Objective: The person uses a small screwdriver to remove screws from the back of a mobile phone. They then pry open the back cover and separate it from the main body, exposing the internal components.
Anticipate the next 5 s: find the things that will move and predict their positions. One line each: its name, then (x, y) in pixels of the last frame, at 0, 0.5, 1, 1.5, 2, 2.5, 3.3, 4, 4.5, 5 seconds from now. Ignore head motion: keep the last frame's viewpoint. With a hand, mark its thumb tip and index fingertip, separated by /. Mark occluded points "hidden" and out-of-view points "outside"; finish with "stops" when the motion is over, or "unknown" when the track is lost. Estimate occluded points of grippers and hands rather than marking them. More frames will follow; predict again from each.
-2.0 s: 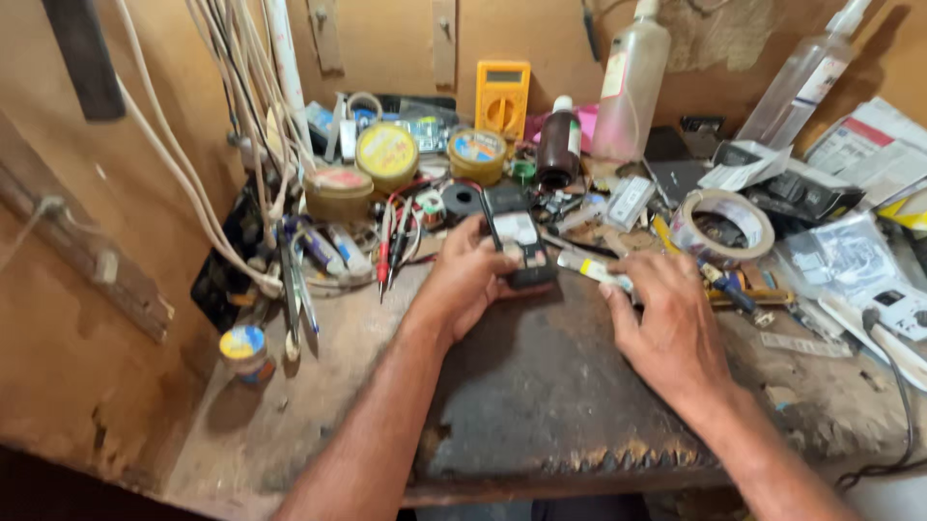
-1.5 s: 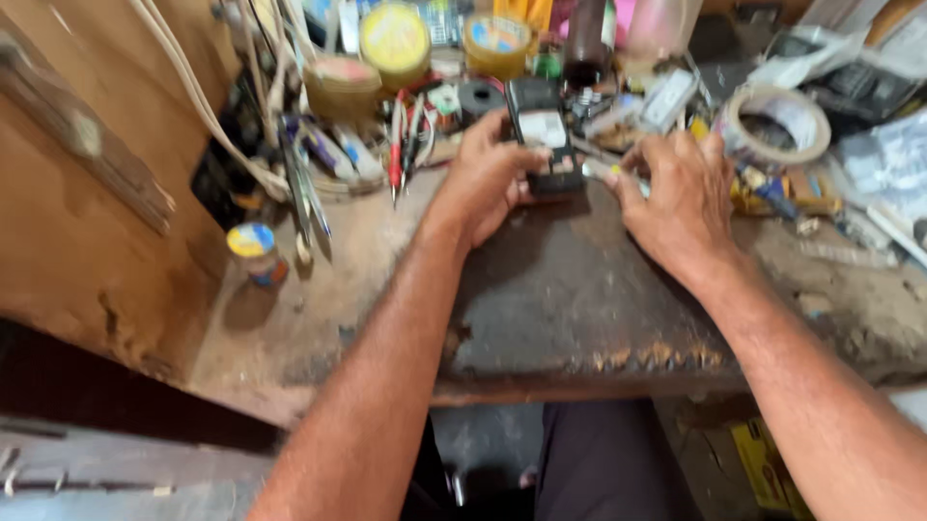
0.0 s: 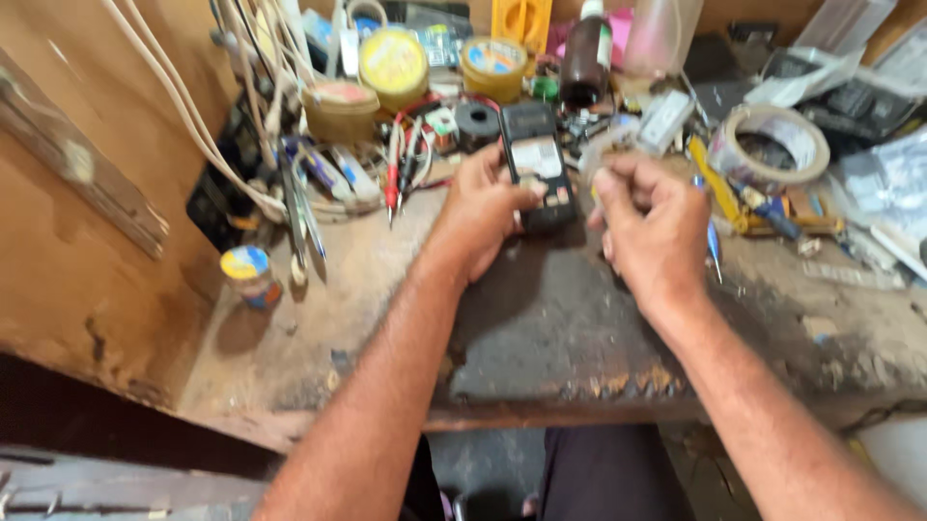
small blue screwdriver: (711, 234) (711, 234) (711, 234) (709, 187) (707, 187) (702, 187) (709, 148) (624, 111) (604, 115) (576, 114)
flat metal pry tool with white, yellow and blue label: (601, 188) (601, 177) (621, 181) (586, 179) stops
left hand: (546, 188)/(549, 143) (541, 193)/(545, 154) (536, 173)/(543, 152) (551, 203)/(542, 144) (553, 202)/(549, 149) (547, 200)/(548, 154) (542, 187)/(542, 157) (549, 190)/(551, 160) (554, 187)/(553, 158) (551, 211)/(559, 156)
right hand: (603, 174)/(599, 165) (596, 181)/(599, 178) (600, 184)/(611, 178) (707, 204)/(723, 205) (704, 207)/(724, 211) (693, 206)/(721, 213) (701, 139)/(701, 121) (629, 116)/(675, 69) (604, 128)/(649, 65) (574, 134)/(617, 69)

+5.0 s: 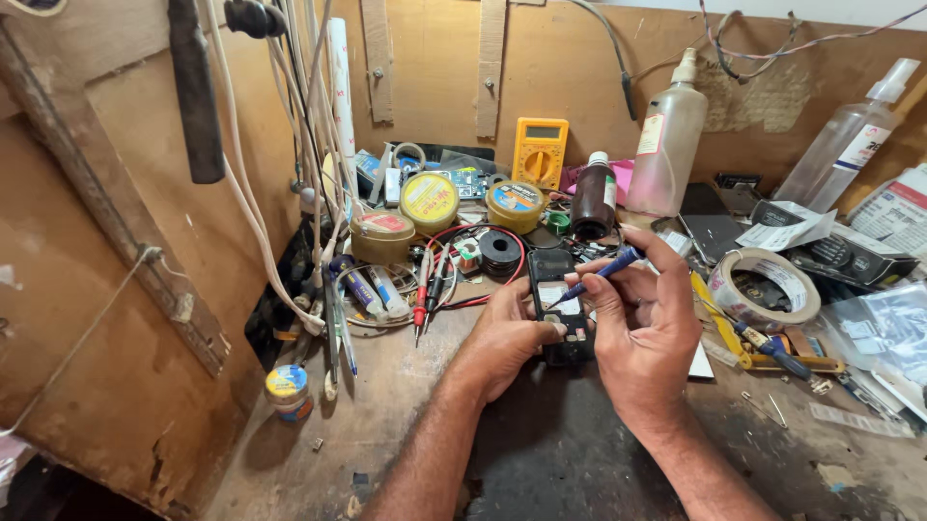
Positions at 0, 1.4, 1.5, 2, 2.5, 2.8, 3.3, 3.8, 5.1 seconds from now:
black mobile phone: (559, 305) (558, 334) (559, 335) (563, 338) (560, 340) (553, 341) (552, 341) (554, 344) (573, 355)
small blue screwdriver: (594, 278) (615, 230) (600, 229) (581, 237) (609, 229) (635, 253) (618, 255) (603, 254) (625, 262)
left hand: (565, 335)/(573, 284) (559, 292)/(566, 280) (561, 293)/(568, 281) (563, 295)/(571, 283) (558, 301)/(564, 292) (551, 299)/(555, 287) (551, 301)/(555, 285) (552, 302)/(557, 283) (572, 306)/(568, 291)
right hand: (589, 279)/(625, 232) (613, 226)/(661, 176) (598, 224)/(639, 177) (576, 238)/(609, 188) (601, 226)/(649, 181) (634, 246)/(692, 202) (613, 252)/(661, 206) (585, 257)/(626, 206) (623, 262)/(669, 213)

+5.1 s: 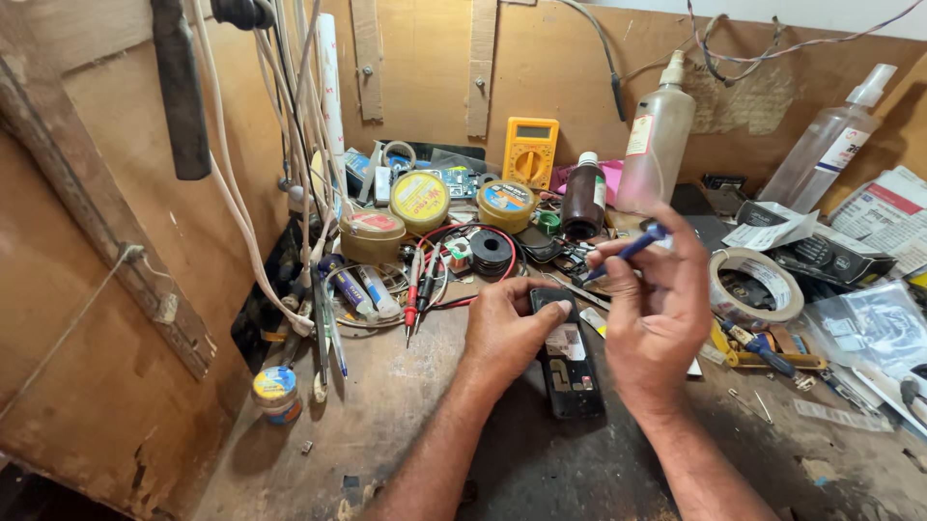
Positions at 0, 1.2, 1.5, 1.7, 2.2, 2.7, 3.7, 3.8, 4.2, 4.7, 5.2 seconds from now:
black mobile phone: (566, 353) (556, 350) stops
small blue screwdriver: (618, 259) (613, 281) (628, 265) (606, 251) (578, 247) (571, 248) (565, 257) stops
right hand: (616, 259)/(661, 211) (588, 279)/(581, 277) (623, 251)/(620, 234) (609, 240)/(624, 222) (579, 240)/(606, 198) (560, 245)/(594, 200) (552, 265)/(586, 203) (554, 264)/(588, 204) (549, 267)/(593, 204) (544, 265)/(583, 208) (535, 254)/(588, 202)

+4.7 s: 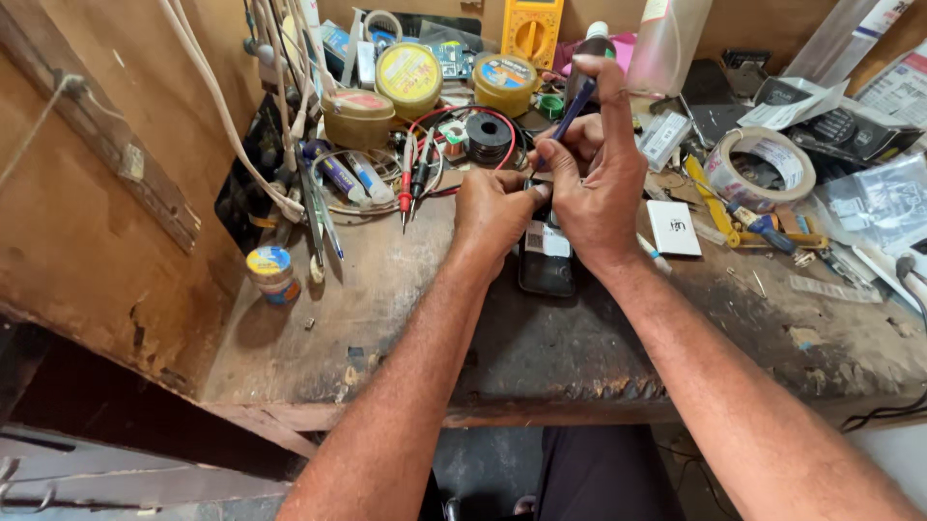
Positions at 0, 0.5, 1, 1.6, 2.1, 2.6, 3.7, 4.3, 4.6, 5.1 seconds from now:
small blue screwdriver: (563, 124) (562, 127) (553, 118) (550, 119) (551, 124) (550, 121) (627, 122) (597, 112) (582, 118) (584, 122)
left hand: (551, 185)/(548, 188) (552, 180)/(548, 186) (546, 188)/(542, 192) (542, 193)/(534, 194) (541, 194)/(534, 194) (542, 193)/(533, 191) (548, 183)/(538, 179) (537, 178)/(537, 160) stops
right hand: (543, 141)/(588, 66) (533, 127)/(594, 53) (533, 125)/(578, 46) (540, 118)/(560, 53) (544, 104)/(558, 51) (550, 108)/(560, 46) (620, 123)/(688, 49) (582, 116)/(641, 43) (566, 127)/(612, 52) (573, 126)/(617, 48)

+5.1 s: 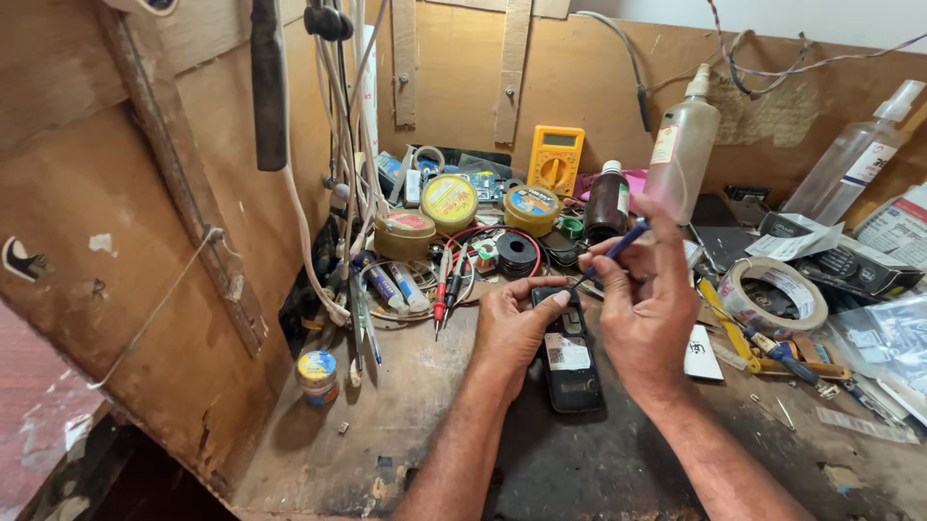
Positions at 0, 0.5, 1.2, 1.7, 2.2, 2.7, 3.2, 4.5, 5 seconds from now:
black mobile phone: (568, 350) (575, 349) (554, 335) (568, 303) (580, 306) (547, 312) (568, 311) (589, 296) (580, 300)
small blue screwdriver: (608, 255) (624, 257) (674, 270) (667, 275) (667, 275) (662, 275) (676, 297) (686, 308) (686, 308)
left hand: (566, 298)/(568, 283) (569, 302)/(560, 286) (522, 277)/(556, 292) (539, 319)/(566, 295) (543, 324)/(578, 303) (557, 294)/(562, 288) (550, 310)/(563, 288) (593, 295)/(556, 254) (587, 292)/(556, 239)
right hand: (598, 257)/(635, 199) (618, 253)/(670, 199) (666, 276)/(695, 248) (655, 281)/(680, 257) (655, 281)/(677, 258) (655, 286)/(680, 261) (676, 306)/(679, 281) (590, 337)/(603, 316) (621, 338)/(607, 316)

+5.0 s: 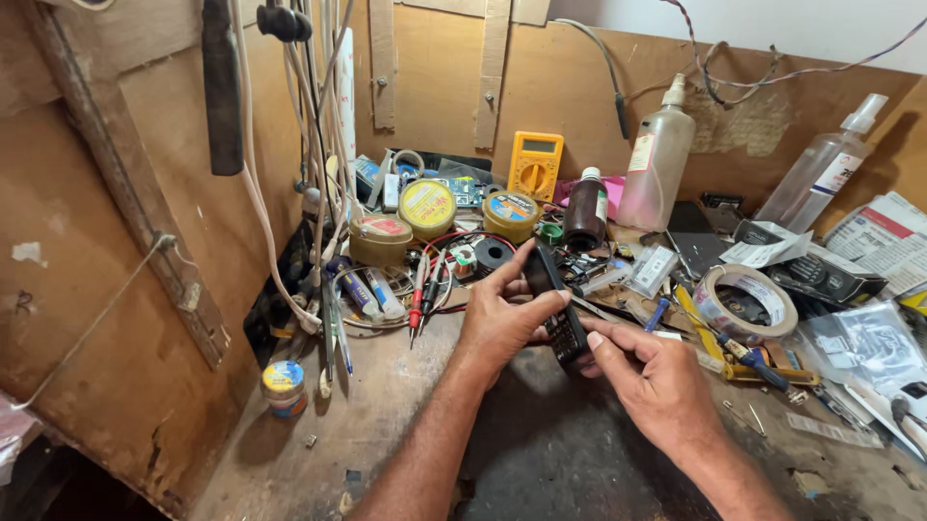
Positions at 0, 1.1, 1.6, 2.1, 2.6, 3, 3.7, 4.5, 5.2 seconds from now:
black mobile phone: (556, 304) (556, 305) (555, 305) (554, 304) (557, 306) (557, 305) (554, 311) (549, 302) (520, 281)
left hand: (563, 296)/(533, 242) (557, 283)/(538, 242) (556, 283)/(538, 242) (555, 283)/(538, 243) (549, 281)/(538, 246) (543, 283)/(537, 246) (574, 313)/(538, 248) (568, 305)/(526, 256) (549, 286)/(486, 231)
right hand: (596, 342)/(582, 320) (592, 345)/(581, 326) (586, 335)/(579, 329) (580, 325)/(577, 331) (577, 312)/(567, 300) (573, 300)/(572, 303) (565, 291)/(566, 308) (593, 293)/(595, 295) (588, 344)/(617, 339)

